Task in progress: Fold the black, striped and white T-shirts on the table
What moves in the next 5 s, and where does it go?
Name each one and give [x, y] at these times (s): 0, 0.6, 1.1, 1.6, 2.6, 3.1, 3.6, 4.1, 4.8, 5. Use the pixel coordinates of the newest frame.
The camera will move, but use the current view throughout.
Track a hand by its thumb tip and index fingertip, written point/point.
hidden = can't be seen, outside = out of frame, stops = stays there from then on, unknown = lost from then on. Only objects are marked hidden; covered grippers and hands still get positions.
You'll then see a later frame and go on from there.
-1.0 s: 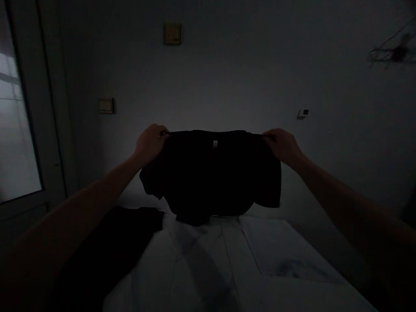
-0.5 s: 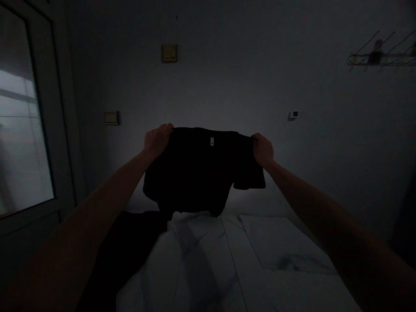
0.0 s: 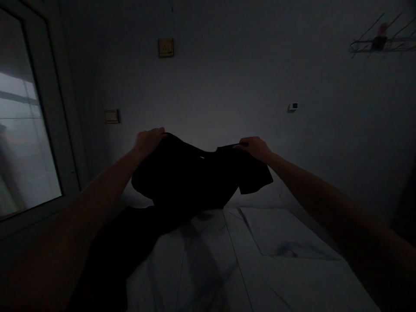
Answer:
black T-shirt with white neck label: [195, 179] [198, 176] [201, 198] [212, 234] [206, 271] [205, 270] [205, 269] [207, 270] [203, 302] [203, 305]
right hand: [235, 142]/[240, 147] [254, 138]/[250, 139] [264, 188]/[266, 195] [264, 158]/[271, 164] [233, 212]/[230, 211] [210, 226]/[209, 218] [218, 209]/[218, 207] [219, 209]/[219, 209] [231, 249]/[230, 238] [254, 265]/[250, 251]

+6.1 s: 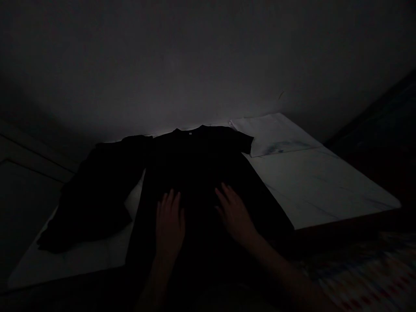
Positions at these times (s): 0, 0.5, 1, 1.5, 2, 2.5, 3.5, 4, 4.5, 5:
black T-shirt with white neck label: [200, 192] [198, 199] [200, 196] [199, 188] [200, 184] [201, 194] [200, 196] [200, 198] [202, 187] [198, 166]
left hand: [178, 210]/[176, 196] [149, 232]/[154, 223] [169, 188]/[162, 178] [184, 149]/[184, 142] [166, 148]/[164, 141] [179, 161]/[177, 153] [153, 232]/[147, 215] [174, 227]/[169, 208] [200, 178]/[199, 168] [233, 141]/[231, 134]
right hand: [221, 205]/[218, 190] [247, 209]/[249, 190] [228, 164]/[231, 155] [198, 148]/[197, 141] [211, 138]/[212, 132] [202, 157]/[202, 149] [247, 207]/[251, 187] [236, 221]/[232, 199] [251, 142]/[248, 141] [247, 138]/[247, 138]

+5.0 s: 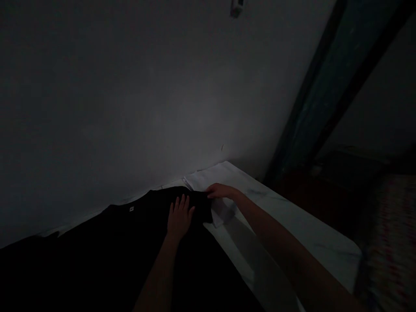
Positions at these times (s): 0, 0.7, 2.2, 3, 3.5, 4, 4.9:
black T-shirt with white neck label: [146, 269] [144, 266] [140, 279] [142, 281] [142, 280] [139, 282] [135, 293]
left hand: [192, 208]/[188, 197] [193, 208]/[188, 198] [194, 207]/[190, 196] [206, 214]/[199, 198] [214, 224]/[214, 221] [215, 223]/[216, 218] [214, 221]/[217, 217]
right hand: [207, 198]/[207, 197] [212, 199]/[204, 193] [206, 213]/[214, 217] [215, 192]/[207, 189] [216, 192]/[209, 194] [204, 185]/[203, 187] unknown

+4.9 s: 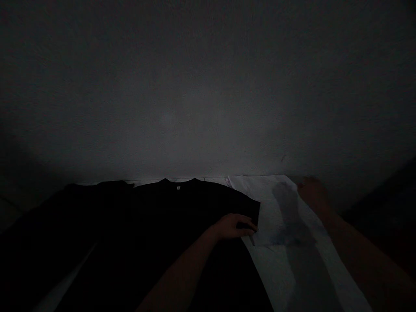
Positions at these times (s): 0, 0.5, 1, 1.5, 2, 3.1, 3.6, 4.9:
black T-shirt with white neck label: [170, 253] [167, 256] [169, 261] [169, 271] [162, 298] outside [153, 308] [184, 291]
left hand: [256, 236]/[260, 233] [163, 204]/[163, 210] [124, 207]/[119, 206] [108, 200]/[114, 194] [133, 213]/[139, 202] outside [74, 310]/[73, 293] [151, 282]/[158, 263]

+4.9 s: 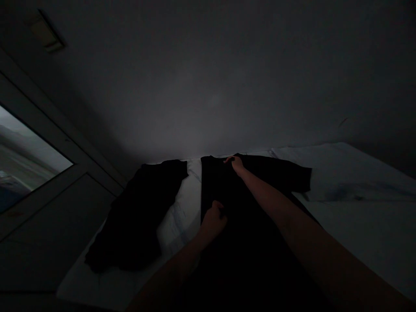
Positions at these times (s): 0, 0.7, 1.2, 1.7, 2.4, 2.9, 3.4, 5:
black T-shirt with white neck label: [247, 225] [242, 223] [241, 221] [247, 230] [260, 242] [269, 260] [266, 254] [251, 224]
left hand: [221, 219]/[223, 208] [215, 181]/[218, 181] [214, 166]/[210, 159] [216, 167]/[216, 162] [211, 286]/[209, 261] outside outside [304, 168]/[297, 168]

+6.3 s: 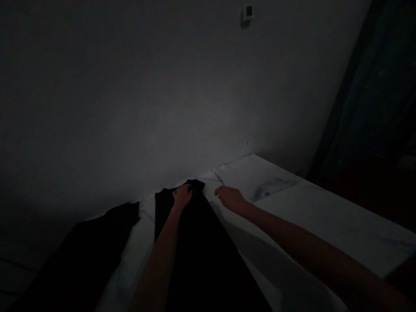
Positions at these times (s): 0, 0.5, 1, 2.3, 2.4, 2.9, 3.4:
black T-shirt with white neck label: [198, 256] [195, 231] [196, 234] [195, 282] [196, 282] [202, 294] [207, 280]
left hand: [189, 191]/[189, 187] [189, 199]/[188, 195] [177, 197]/[175, 197] [181, 197]/[178, 196] [181, 198]/[178, 196] [185, 207]/[179, 197] outside
right hand: [221, 198]/[216, 199] [202, 184]/[195, 185] [194, 183]/[197, 182] [216, 249]/[214, 245] [217, 247]/[213, 244] [223, 275]/[222, 261] outside

